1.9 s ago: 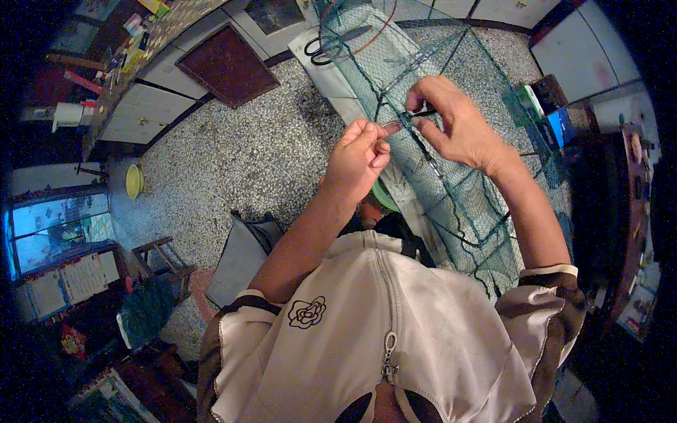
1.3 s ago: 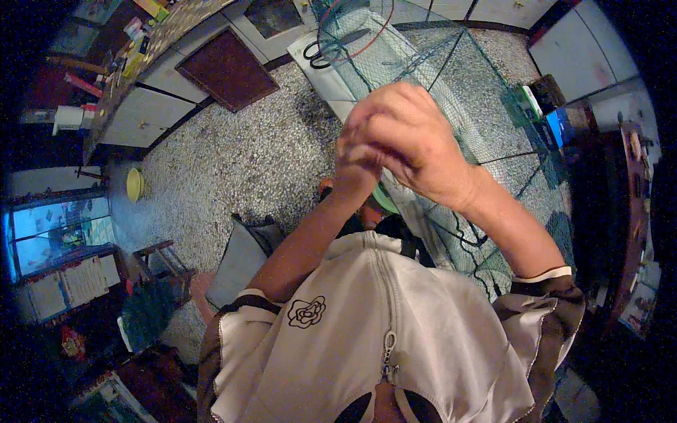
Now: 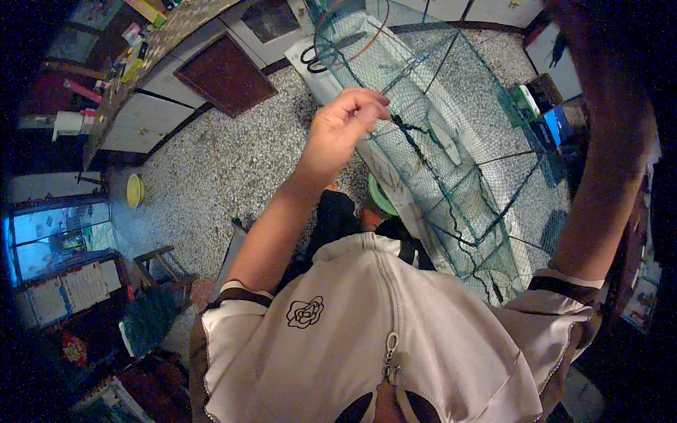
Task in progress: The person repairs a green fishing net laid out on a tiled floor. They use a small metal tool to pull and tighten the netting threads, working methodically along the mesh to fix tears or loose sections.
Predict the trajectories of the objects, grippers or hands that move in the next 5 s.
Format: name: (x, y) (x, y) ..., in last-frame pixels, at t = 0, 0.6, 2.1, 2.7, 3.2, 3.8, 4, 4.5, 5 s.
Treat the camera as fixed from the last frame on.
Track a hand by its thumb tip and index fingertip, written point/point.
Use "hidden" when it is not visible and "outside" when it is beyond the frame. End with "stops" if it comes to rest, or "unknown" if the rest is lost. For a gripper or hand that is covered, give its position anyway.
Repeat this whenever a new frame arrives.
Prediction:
green fishing net trap: (455, 169) (448, 168) (467, 166) (463, 166) (458, 170) (448, 168) (447, 168) (451, 172) (466, 149)
netting needle with green thread: (557, 47) (415, 111) hidden (526, 49) (451, 83) (413, 103) (409, 105) (393, 107) (339, 146)
left hand: (378, 110)/(385, 112) (363, 120)/(372, 123) (394, 145)/(396, 113) (386, 125)/(390, 118) (389, 120)/(391, 116) (358, 110)/(367, 114) (360, 113)/(368, 118) (361, 118)/(366, 115) (371, 118)/(371, 107)
right hand: outside (431, 111)/(429, 105) (362, 170)/(349, 158) unknown

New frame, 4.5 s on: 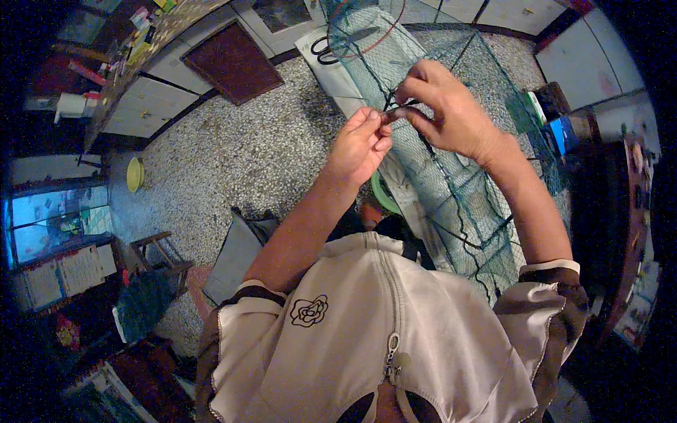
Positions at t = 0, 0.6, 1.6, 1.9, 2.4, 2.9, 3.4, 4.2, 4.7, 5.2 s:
green fishing net trap: (461, 174) (478, 153) (469, 169) (466, 170) (464, 169) (458, 168) (460, 169) (457, 173) (457, 181) (481, 151)
netting needle with green thread: (408, 104) (350, 139) (514, 54) (521, 58) (526, 60) (427, 94) (418, 94) (413, 96) (383, 109) hidden
left hand: (373, 113)/(379, 110) (384, 113)/(385, 102) (408, 115)/(407, 112) (373, 102)/(384, 104) (357, 90)/(364, 92) (367, 97)/(370, 98) (374, 104)/(376, 105) (375, 111)/(377, 112) (377, 113)/(377, 107) (382, 94)/(382, 93)
right hand: (410, 113)/(408, 100) (372, 136)/(368, 128) unknown

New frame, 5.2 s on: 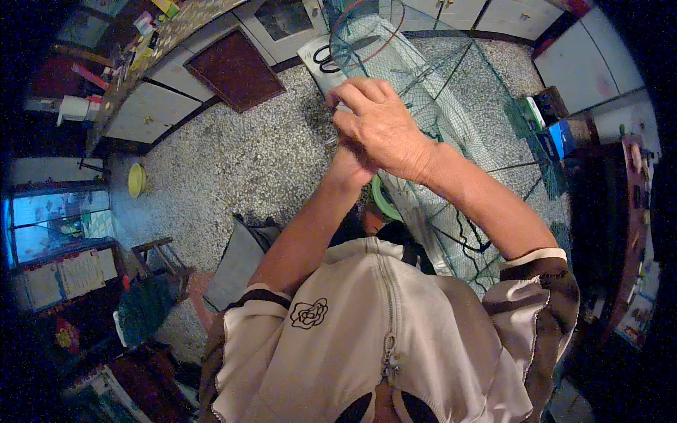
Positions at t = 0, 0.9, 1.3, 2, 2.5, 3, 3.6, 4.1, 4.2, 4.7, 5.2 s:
green fishing net trap: (476, 159) (463, 180) (464, 183) (467, 176) (452, 180) (451, 188) (481, 160) (464, 179) (457, 178) (455, 168) (464, 174)
netting needle with green thread: hidden hidden hidden hidden (425, 107) (399, 102) hidden hidden hidden hidden (406, 151)
left hand: (381, 105)/(381, 103) (386, 90)/(387, 95) (399, 77)/(396, 86) (365, 69)/(368, 73) (358, 83)/(360, 86) (369, 98)/(367, 96) (372, 94)/(377, 90) (398, 107)/(402, 79) (396, 107)/(400, 81) (386, 87)/(393, 94) (409, 84)/(403, 92)

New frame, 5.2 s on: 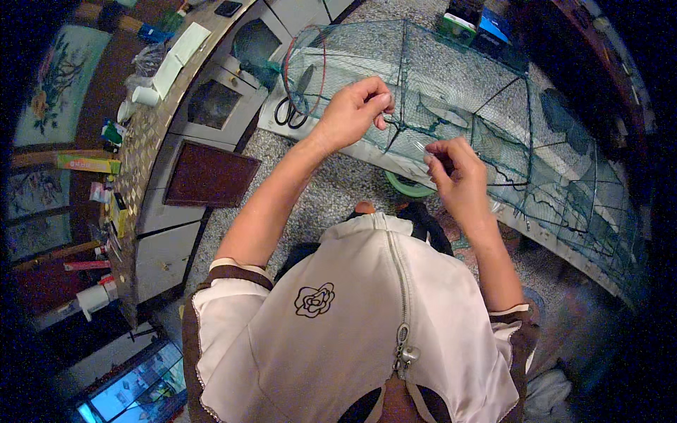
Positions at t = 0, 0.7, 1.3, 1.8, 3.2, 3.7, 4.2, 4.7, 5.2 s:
green fishing net trap: (481, 137) (496, 145) (498, 145) (489, 141) (488, 151) (488, 135) (502, 135) (507, 127) (518, 118)
netting needle with green thread: (427, 151) (402, 126) hidden hidden (497, 214) (485, 201) (516, 238) (527, 255) (549, 234)
left hand: (392, 97)/(391, 106) (387, 109)/(385, 111) (340, 91)/(346, 92) (398, 118)/(393, 103) (391, 163)/(397, 156) (410, 145)/(408, 142) outside/(428, 9) outside/(441, 3) outside/(439, 3)
right hand: (432, 161)/(435, 152) (411, 139)/(413, 132) (357, 96)/(370, 90) unknown

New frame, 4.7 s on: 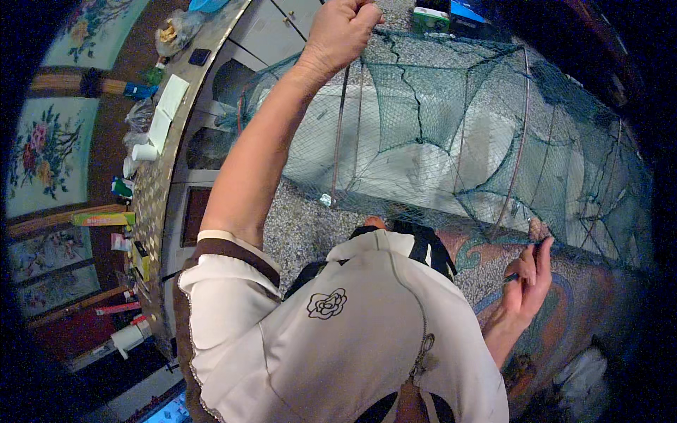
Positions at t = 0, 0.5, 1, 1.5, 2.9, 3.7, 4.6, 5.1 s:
green fishing net trap: (471, 143) (485, 127) (493, 140) (533, 176) (473, 148) (446, 134) (436, 135) (452, 141)
netting needle with green thread: (518, 273) (541, 249) (537, 268) (513, 242) (494, 265) (413, 58) (354, 41) hidden
left hand: (375, 5)/(369, 16) (379, 4)/(373, 14) (389, 15)/(376, 26) (383, 46)/(380, 55) (369, 57)/(364, 64) (370, 73)/(372, 69) (369, 76)/(368, 77) (379, 76)/(362, 46)
right hand: (551, 241)/(540, 234) (572, 219)/(556, 204) (566, 237)/(554, 219) (514, 226)/(501, 219) (536, 251)/(527, 236) (414, 61)/(412, 55) (345, 38)/(349, 38) unknown

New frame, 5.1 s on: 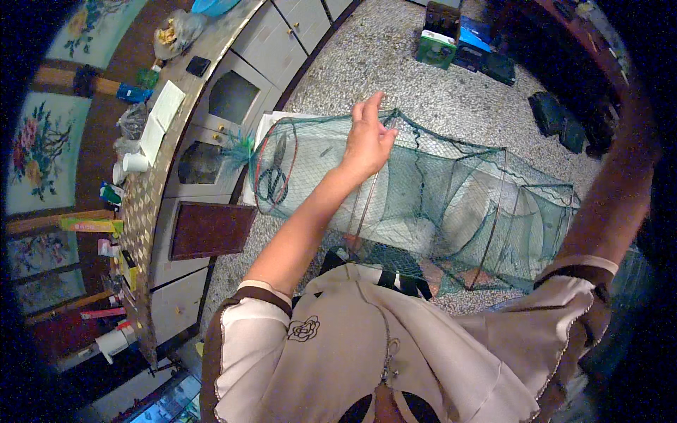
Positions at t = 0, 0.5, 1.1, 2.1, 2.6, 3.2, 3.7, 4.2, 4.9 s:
green fishing net trap: (455, 206) (454, 206) (443, 209) (434, 204) (446, 204) (443, 210) (427, 224) (446, 212) (444, 214)
netting needle with green thread: hidden hidden (416, 137) (374, 132) (423, 164) (546, 274) (414, 184) (405, 170) (347, 131)
left hand: (393, 130)/(379, 94) (388, 127)/(393, 124) (376, 154)/(380, 151) (376, 148)/(378, 143) (395, 154)/(379, 114) (384, 163)/(391, 158) (365, 190)/(370, 187) (366, 175)/(371, 176) (363, 176)/(370, 173)

